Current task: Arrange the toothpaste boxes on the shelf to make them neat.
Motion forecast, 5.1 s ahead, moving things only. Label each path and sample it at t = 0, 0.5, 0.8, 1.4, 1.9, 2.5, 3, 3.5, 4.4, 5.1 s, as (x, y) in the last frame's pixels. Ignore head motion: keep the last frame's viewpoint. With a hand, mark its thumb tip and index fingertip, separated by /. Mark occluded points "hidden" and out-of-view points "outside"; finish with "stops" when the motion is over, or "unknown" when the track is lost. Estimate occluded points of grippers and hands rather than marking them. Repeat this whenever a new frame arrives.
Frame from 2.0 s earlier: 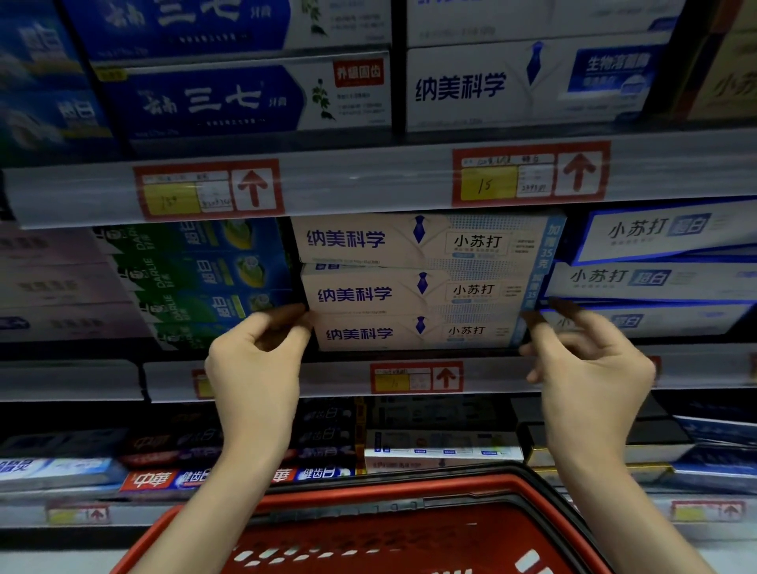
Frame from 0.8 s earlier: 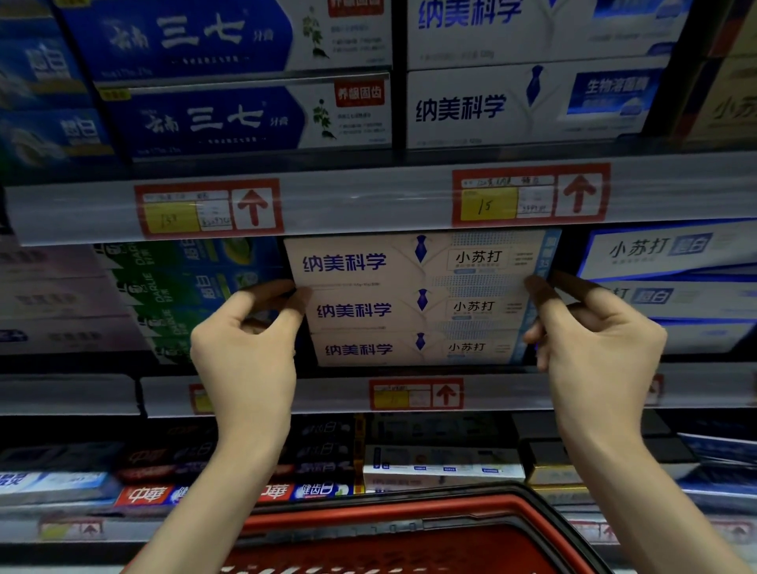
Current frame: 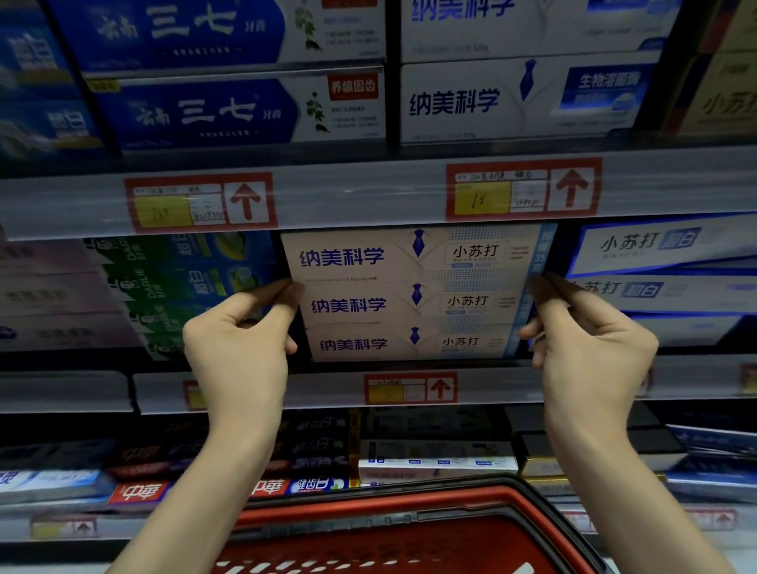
white toothpaste box with blue edges: (658, 292) (658, 292) (658, 292) (658, 292) (658, 292) (658, 292) (658, 292) (658, 292) (669, 295) (699, 294)
white toothpaste box with blue edges: (658, 330) (658, 330) (658, 330) (658, 330) (658, 330) (665, 331) (678, 332) (679, 333) (679, 333) (697, 332)
left hand: (293, 288)/(297, 284) (303, 328)/(302, 318) (304, 329)/(300, 324) (580, 331)/(562, 310) (598, 314)/(555, 310) (554, 333)/(590, 348) (574, 324)/(560, 300) (561, 329)/(565, 303) (571, 319)/(574, 312) (626, 285)/(597, 269)
right hand: (543, 287)/(527, 305) (524, 331)/(513, 335) (525, 333)/(519, 331) outside outside outside outside outside outside outside

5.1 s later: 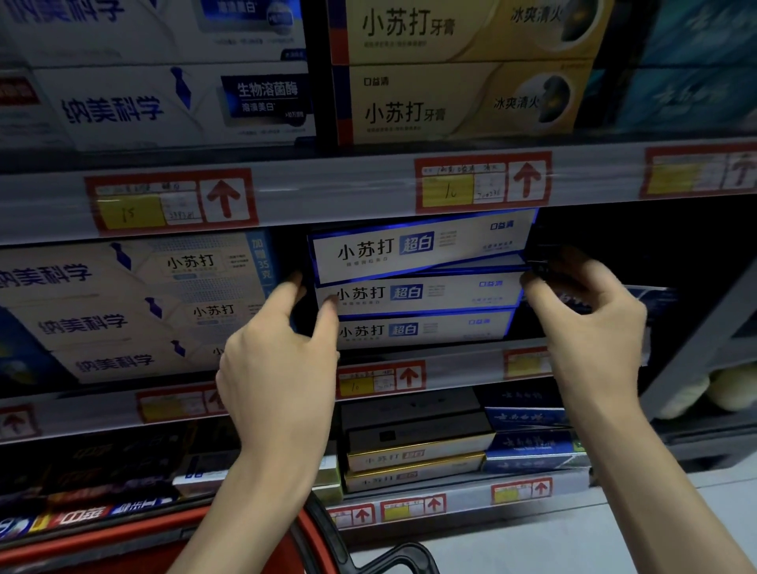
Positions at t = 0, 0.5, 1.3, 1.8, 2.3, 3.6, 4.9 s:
left hand: (329, 289)/(317, 274) (311, 290)/(328, 282) (304, 279)/(310, 266) (303, 282)/(313, 273) (316, 317)/(319, 297) (294, 305)/(306, 336) unknown
right hand: (532, 273)/(542, 248) (519, 275)/(527, 243) (529, 272)/(539, 249) (534, 270)/(540, 248) (498, 313)/(510, 292) (498, 312)/(522, 297) unknown

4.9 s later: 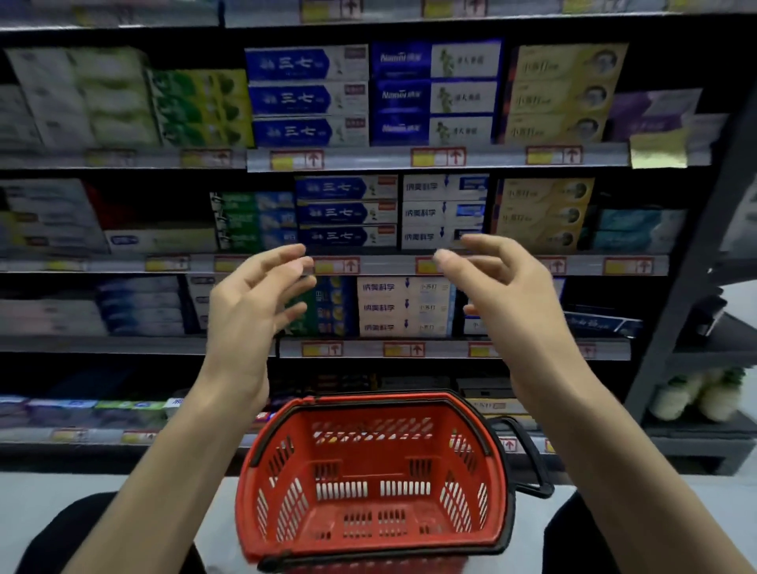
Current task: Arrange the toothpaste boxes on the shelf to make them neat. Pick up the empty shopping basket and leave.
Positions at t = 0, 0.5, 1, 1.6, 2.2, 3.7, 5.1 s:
red plastic shopping basket: (376, 483) (376, 483) (371, 500) (383, 568) outside outside outside
left hand: (293, 268)/(304, 251) (306, 290)/(316, 273) (328, 370)/(332, 368) (286, 431)/(276, 411) (279, 445)/(263, 441) outside outside
right hand: (445, 248)/(460, 231) (440, 275)/(460, 252) (418, 387)/(429, 373) (472, 452)/(453, 414) (480, 441)/(474, 428) unknown

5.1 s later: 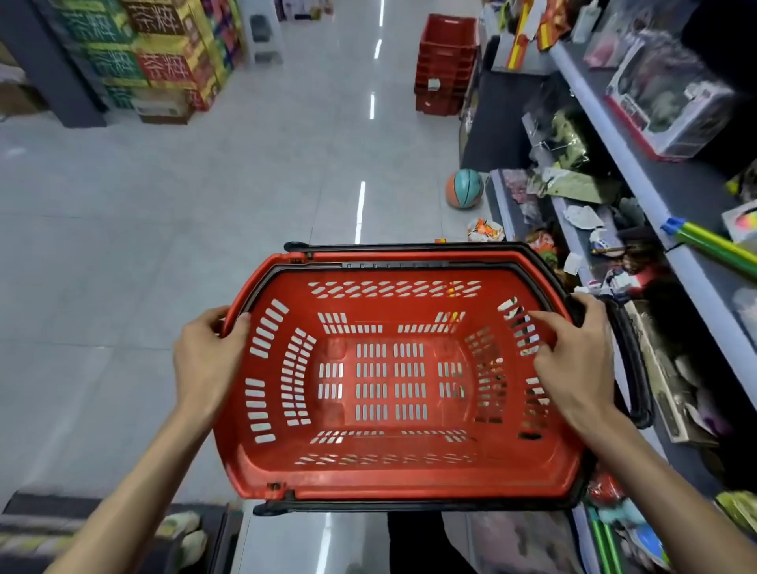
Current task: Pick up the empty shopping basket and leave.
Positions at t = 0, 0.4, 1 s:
red plastic shopping basket: (396, 379) (410, 261) (375, 244)
left hand: (247, 311)/(248, 309) (297, 203)/(294, 207) (311, 209)/(305, 211)
right hand: (552, 349)/(535, 317) (532, 247)/(518, 225) (448, 243)/(442, 234)

